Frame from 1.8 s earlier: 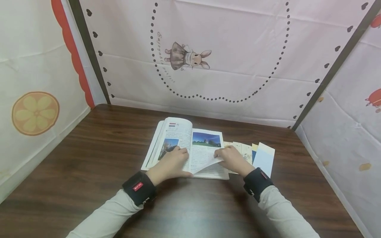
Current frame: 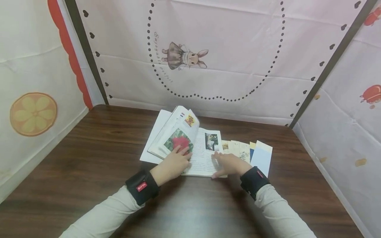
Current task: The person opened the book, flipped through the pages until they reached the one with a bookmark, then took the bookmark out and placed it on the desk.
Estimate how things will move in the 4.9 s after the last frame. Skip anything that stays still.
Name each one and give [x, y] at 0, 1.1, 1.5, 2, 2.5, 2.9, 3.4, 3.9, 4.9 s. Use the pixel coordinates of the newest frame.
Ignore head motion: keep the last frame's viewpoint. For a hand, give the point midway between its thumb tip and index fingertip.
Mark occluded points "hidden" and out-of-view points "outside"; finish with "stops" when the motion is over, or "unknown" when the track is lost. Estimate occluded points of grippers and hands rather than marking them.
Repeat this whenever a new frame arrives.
red bookmark with patterned ends: hidden hidden hidden hidden [196, 150] [196, 150] [196, 150] [195, 150] [269, 163]
left hand: [179, 164] [181, 170] [182, 168] [184, 169] [180, 157] [165, 138] [173, 155] [177, 166] [178, 164]
right hand: [203, 165] [207, 164] [206, 163] [202, 154] [201, 145] [202, 164] [200, 165] [194, 156] [265, 172]

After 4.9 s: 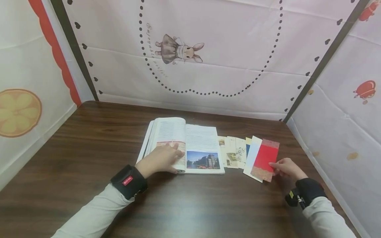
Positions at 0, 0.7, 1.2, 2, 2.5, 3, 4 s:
left hand: [174, 163] [173, 164] [173, 164] [181, 165] [176, 151] [162, 136] [175, 166]
right hand: [262, 168] [215, 161] [202, 164] [192, 145] [186, 141] [198, 164] [197, 164]

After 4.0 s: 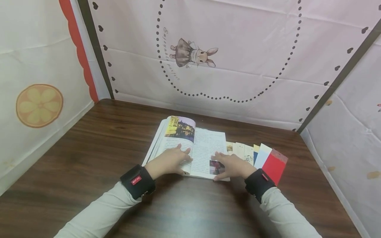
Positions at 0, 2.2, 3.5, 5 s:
left hand: [181, 167] [178, 157] [187, 163] unknown
right hand: [204, 167] [204, 164] [205, 153] [206, 165]

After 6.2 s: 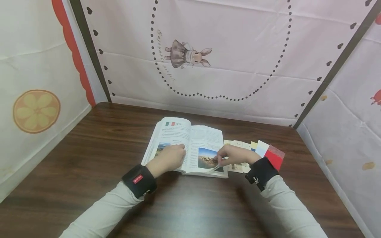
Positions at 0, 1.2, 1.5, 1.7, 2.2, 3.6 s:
left hand: [176, 155] [183, 156] [178, 146] [173, 139] [180, 157] [176, 163]
right hand: [212, 164] [204, 139] [201, 159] [200, 163] stops

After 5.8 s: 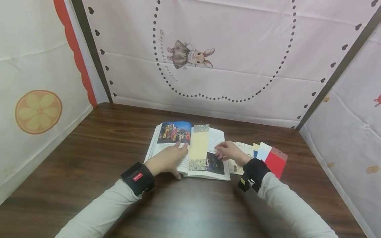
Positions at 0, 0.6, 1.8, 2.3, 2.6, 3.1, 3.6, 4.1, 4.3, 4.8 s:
pale yellow bookmark with patterned ends: [199, 147] [199, 149] [279, 166] [281, 167] stops
left hand: [178, 162] [179, 161] [181, 161] [182, 161] [181, 161] [181, 161] [185, 161] [188, 156] [185, 158] [177, 143]
right hand: [206, 150] [198, 157] [275, 173] unknown

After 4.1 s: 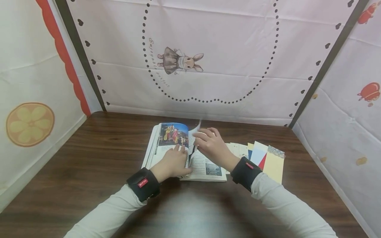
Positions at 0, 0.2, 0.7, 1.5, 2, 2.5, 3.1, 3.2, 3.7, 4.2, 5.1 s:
left hand: [183, 159] [179, 161] [171, 147] [181, 166] [182, 165] [184, 159] [171, 145] [169, 143] [164, 144] [171, 158] [175, 158]
right hand: [189, 144] [194, 145] [201, 168] [203, 168] [194, 160] [174, 156] [203, 168] [203, 168] [201, 167] [201, 167] [198, 156]

